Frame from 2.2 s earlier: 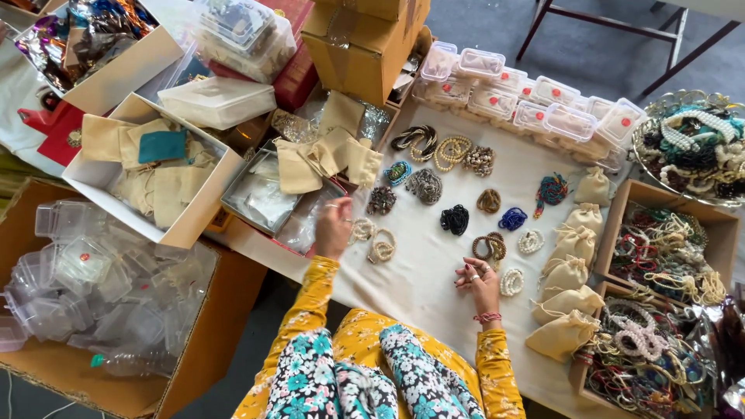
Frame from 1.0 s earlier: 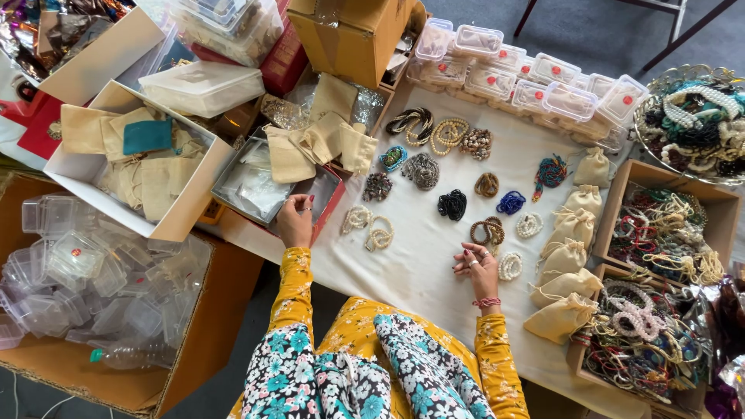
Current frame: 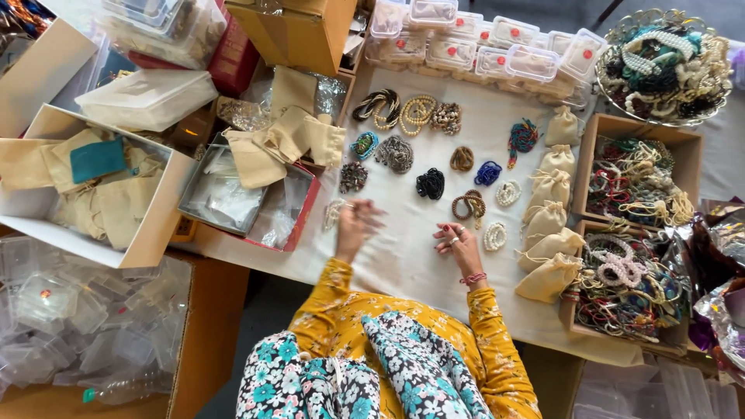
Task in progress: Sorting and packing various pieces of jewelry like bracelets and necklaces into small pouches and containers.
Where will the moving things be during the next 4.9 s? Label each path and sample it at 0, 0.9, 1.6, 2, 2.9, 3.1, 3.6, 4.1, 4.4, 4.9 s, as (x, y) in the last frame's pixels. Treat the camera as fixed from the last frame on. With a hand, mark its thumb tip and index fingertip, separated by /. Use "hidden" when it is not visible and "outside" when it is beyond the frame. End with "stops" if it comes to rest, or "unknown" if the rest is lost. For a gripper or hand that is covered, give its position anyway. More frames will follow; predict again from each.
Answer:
clear plastic zip bag: hidden hidden hidden hidden hidden hidden (250, 180) (255, 191) (390, 218) (415, 231)
tiny clear plastic bag: (370, 216) (419, 245) (419, 239) (416, 233) (283, 188) hidden hidden hidden hidden hidden
left hand: (366, 202)/(370, 204) (409, 236)/(408, 230) (403, 228)/(409, 224) (410, 227)/(410, 221) (281, 183)/(281, 176) (258, 175)/(254, 166) (256, 168)/(253, 165) (243, 180)/(247, 178) (396, 210)/(386, 191) (408, 230)/(403, 209)
right hand: (447, 228)/(440, 225) (436, 231)/(430, 231) (437, 224)/(432, 223) (436, 227)/(433, 227) (434, 220)/(431, 221) (435, 222)/(432, 222) (440, 226)/(437, 225) (442, 226)/(439, 225) (427, 227)/(402, 228) (426, 234)/(424, 229)

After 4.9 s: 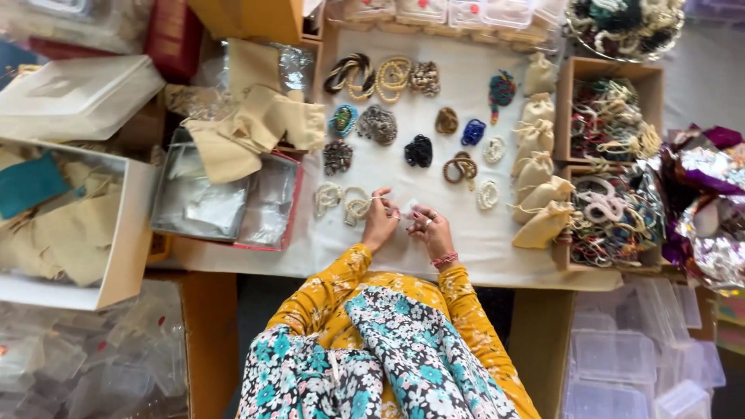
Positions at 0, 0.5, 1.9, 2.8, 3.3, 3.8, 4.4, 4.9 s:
white bead bracelet: (487, 196) (487, 196) (487, 196) (487, 196) (487, 196) (486, 213) (469, 231) (457, 232)
clear plastic zip bag: (404, 211) (414, 210) (417, 220) (422, 229) (420, 225) stops
left hand: (397, 211)/(387, 190) (398, 202)/(384, 183) (420, 218)/(416, 216) (427, 244)/(429, 218) (427, 237)/(422, 208) stops
right hand: (417, 213)/(413, 208) (423, 211)/(418, 211) (421, 223)/(417, 215) (425, 229)/(422, 224) (464, 220)/(469, 209) (485, 218)/(490, 210) (473, 233)/(474, 226) (455, 232)/(460, 212)

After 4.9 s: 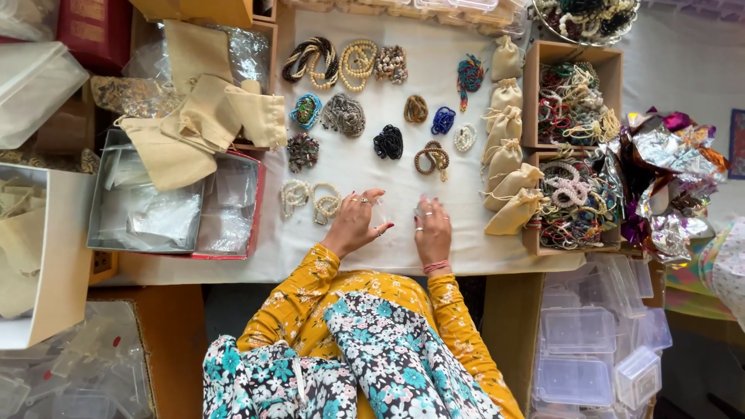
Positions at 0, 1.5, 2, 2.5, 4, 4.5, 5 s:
white bead bracelet: (421, 216) (414, 220) (403, 216) (402, 222) (387, 224) (389, 220) (395, 226)
clear plastic zip bag: (381, 209) (381, 210) (388, 218) (390, 220) (382, 223) (383, 217) (387, 224)
left hand: (390, 225)/(380, 192) (388, 225)/(381, 194) (395, 238)/(393, 202) (392, 238)/(396, 197) (387, 226)/(393, 223) (383, 217)/(390, 208) (382, 213)/(388, 218)
right hand: (419, 217)/(423, 196) (412, 220)/(411, 213) (411, 222)/(407, 211) (409, 223)/(401, 214) (401, 229)/(389, 221) (401, 219)/(391, 215) (398, 221)/(394, 218)

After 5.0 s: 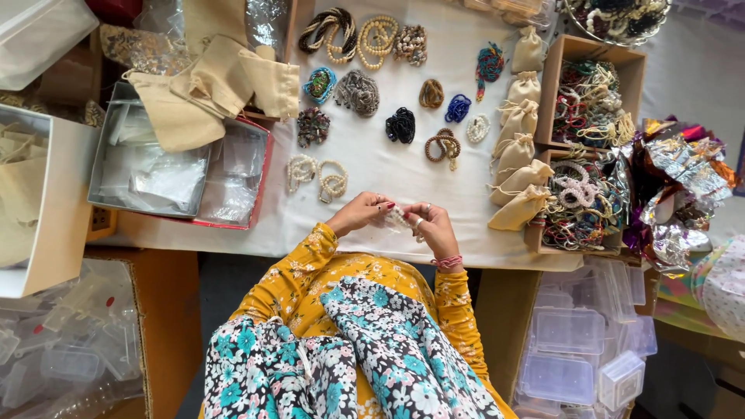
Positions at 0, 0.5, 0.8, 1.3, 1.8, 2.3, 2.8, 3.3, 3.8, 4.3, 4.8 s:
white bead bracelet: (404, 219) (400, 214) (400, 213) (395, 208) (395, 207) (397, 207) (394, 203) (392, 199) (395, 200) (393, 205) (396, 208)
clear plastic zip bag: (396, 216) (392, 213) (394, 211) (390, 205) (391, 205) (392, 205) (390, 202) (386, 197) (389, 198) (390, 205) (393, 206)
left hand: (391, 205)/(397, 210) (392, 203)/(397, 204) (388, 204)/(397, 204) (388, 201)/(395, 196) (390, 205)/(396, 197) (389, 205)/(396, 199) (391, 205)/(394, 197) (388, 198)/(391, 191) (389, 201)/(394, 190) (393, 213)/(401, 200) (394, 208)/(395, 202)
right hand: (408, 215)/(404, 211) (400, 214)/(402, 207) (389, 219)/(392, 212) (401, 213)/(397, 200) (401, 214)/(401, 200) (406, 214)/(405, 201) (404, 214)/(408, 200) (396, 219)/(394, 207) (411, 212)/(409, 203) stops

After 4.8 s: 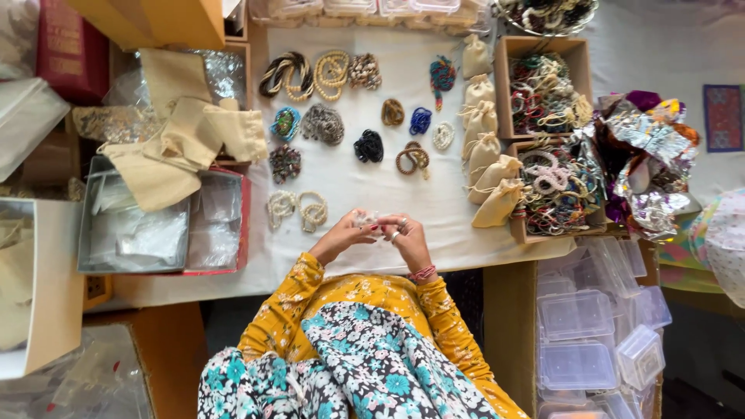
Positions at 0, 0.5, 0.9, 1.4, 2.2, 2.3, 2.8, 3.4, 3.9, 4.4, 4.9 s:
white bead bracelet: (374, 225) (370, 225) (366, 224) (370, 223) (366, 220) (365, 220) (365, 217) (365, 220) (369, 223) (353, 209) (364, 215)
clear plastic zip bag: (370, 223) (367, 225) (364, 224) (366, 223) (365, 220) (363, 220) (362, 215) (364, 220) (368, 223) (353, 209) (364, 215)
left hand: (372, 225)/(372, 219) (370, 228)/(371, 225) (369, 228)/(373, 223) (368, 228)/(370, 218) (367, 225)/(369, 217) (366, 224)/(368, 215) (363, 220)/(365, 211) (370, 225)/(371, 218) (372, 229)/(380, 216) (355, 211)/(356, 202) (366, 221)/(369, 209)

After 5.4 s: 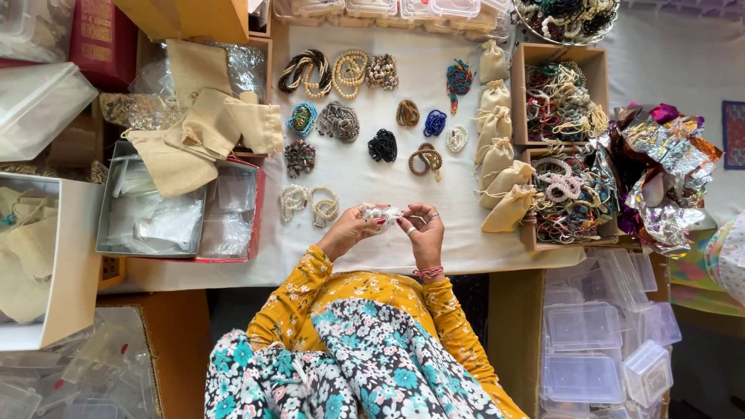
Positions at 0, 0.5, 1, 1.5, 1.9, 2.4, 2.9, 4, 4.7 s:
white bead bracelet: (380, 214) (378, 214) (375, 214) (378, 225) (377, 228) (376, 233) (376, 236) (380, 232) (385, 233)
clear plastic zip bag: (380, 214) (378, 214) (376, 212) (380, 221) (378, 225) (377, 231) (376, 234) (381, 230) (387, 231)
left hand: (378, 222)/(385, 208) (378, 223)/(387, 206) (369, 202)/(385, 195) (377, 209)/(385, 206) (380, 215)/(383, 217) (379, 215)/(382, 217) (383, 219)/(383, 223) stops
right hand: (400, 219)/(411, 206) (394, 219)/(399, 212) (388, 223)/(389, 213) (397, 221)/(392, 218) (393, 223)/(399, 213) (392, 222)/(392, 218) (390, 224)/(388, 224) (398, 220)/(395, 221) (388, 223)/(383, 218)

